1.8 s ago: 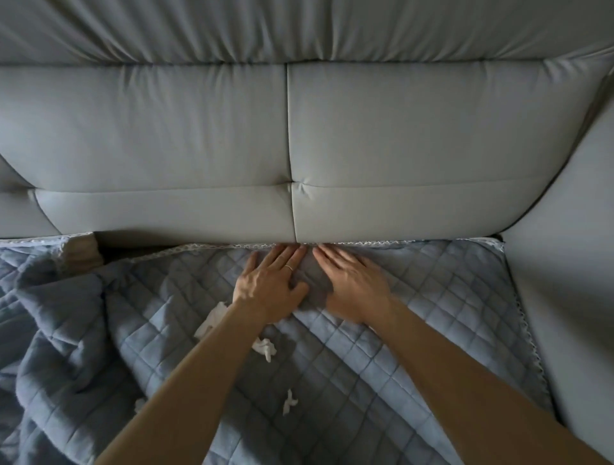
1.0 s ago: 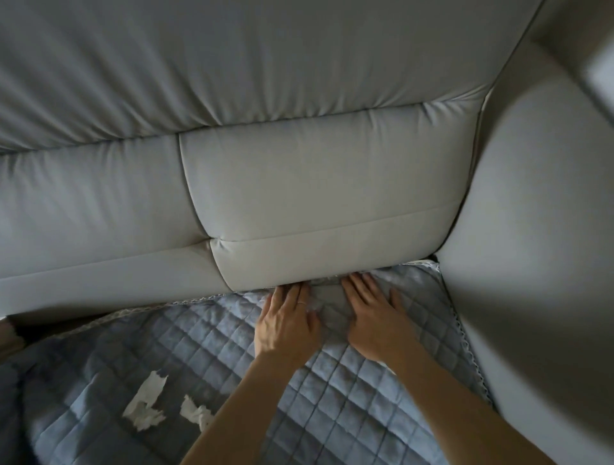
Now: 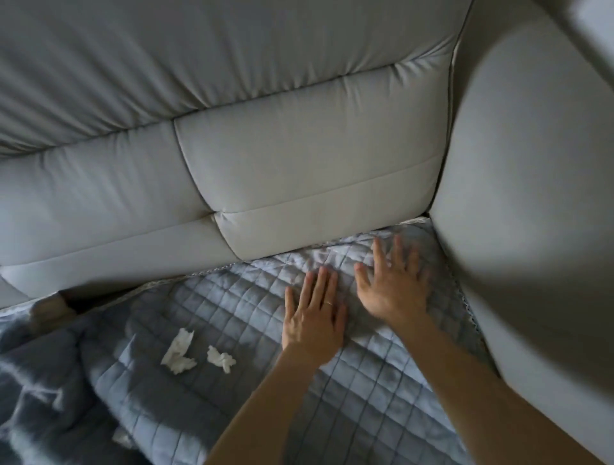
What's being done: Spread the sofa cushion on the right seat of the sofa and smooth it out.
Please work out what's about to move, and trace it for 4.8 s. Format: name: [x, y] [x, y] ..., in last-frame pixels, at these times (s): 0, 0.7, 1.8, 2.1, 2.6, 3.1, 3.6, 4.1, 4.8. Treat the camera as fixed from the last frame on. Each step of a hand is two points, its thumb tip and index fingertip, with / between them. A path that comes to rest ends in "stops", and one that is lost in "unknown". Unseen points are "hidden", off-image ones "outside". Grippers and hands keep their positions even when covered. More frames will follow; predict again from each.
gray quilted sofa cushion: [259, 360] [138, 428] outside outside outside outside [54, 407] [63, 424] [114, 404]
left hand: [342, 302]/[332, 269] [56, 396]/[65, 356] outside outside outside outside outside outside outside
right hand: [360, 263]/[377, 237] [162, 386]/[197, 340] outside outside outside outside [48, 330]/[78, 323] [45, 315]/[49, 331] [26, 341]/[48, 309]

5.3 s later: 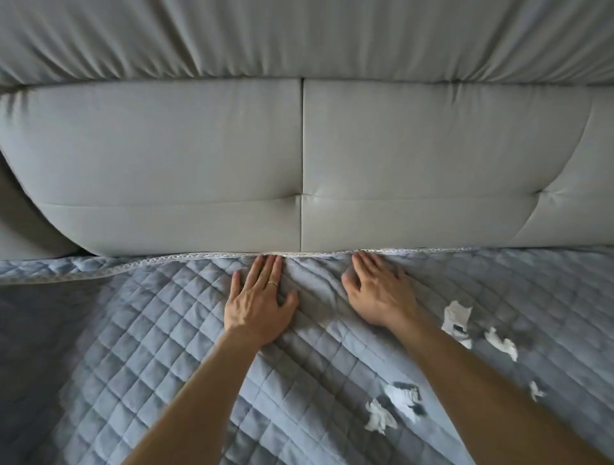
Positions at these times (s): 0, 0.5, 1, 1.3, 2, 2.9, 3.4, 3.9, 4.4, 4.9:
gray quilted sofa cushion: [317, 355] [327, 354] [275, 367] [275, 367] [235, 399] outside outside [17, 378] [28, 377] outside
left hand: [294, 288]/[277, 252] [343, 285]/[330, 254] [251, 314]/[256, 278] outside outside outside outside outside outside outside
right hand: [350, 272]/[356, 252] [382, 275]/[390, 249] [308, 327]/[323, 295] [119, 384]/[168, 333] outside outside outside outside/[23, 261] [7, 291]/[50, 260] outside

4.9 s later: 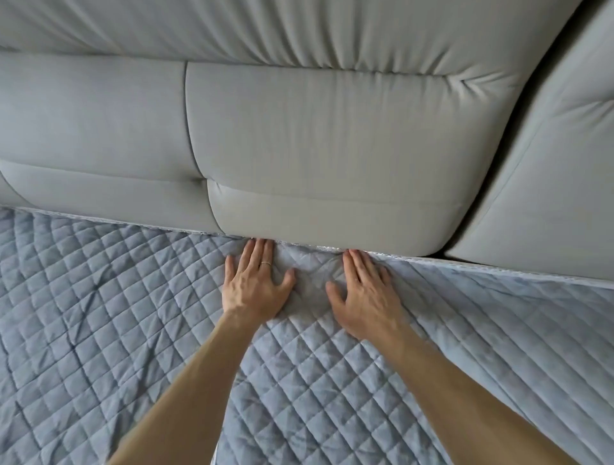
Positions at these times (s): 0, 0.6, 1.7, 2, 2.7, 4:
gray quilted sofa cushion: [403, 364] [458, 377] [482, 384] [505, 387] [539, 392] outside
left hand: [291, 266]/[266, 235] [383, 291]/[375, 261] [465, 289]/[443, 261] [534, 321]/[524, 278] [548, 315]/[551, 270] outside
right hand: [331, 281]/[348, 250] [430, 299]/[432, 266] [468, 299]/[454, 267] [558, 320]/[551, 281] [597, 314]/[589, 277] outside

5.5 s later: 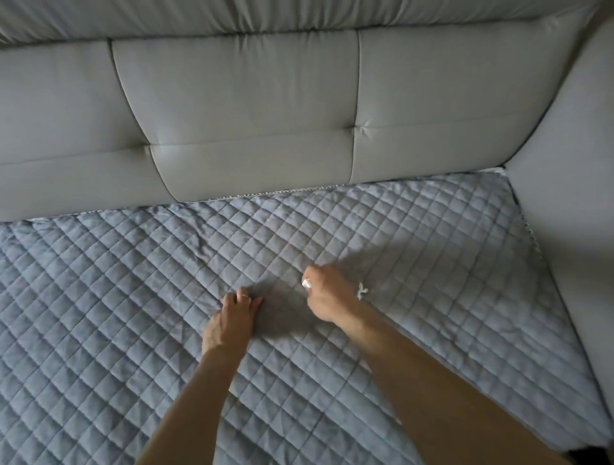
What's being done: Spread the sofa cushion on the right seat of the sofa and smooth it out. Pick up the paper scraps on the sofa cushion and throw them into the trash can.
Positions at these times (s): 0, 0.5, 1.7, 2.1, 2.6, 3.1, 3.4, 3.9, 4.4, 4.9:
large white paper scrap: [307, 284] hidden hidden hidden hidden hidden hidden hidden hidden outside
left hand: [259, 295]/[244, 293] [310, 296]/[311, 299] unknown
right hand: [313, 284]/[309, 275] [386, 298]/[393, 331] unknown

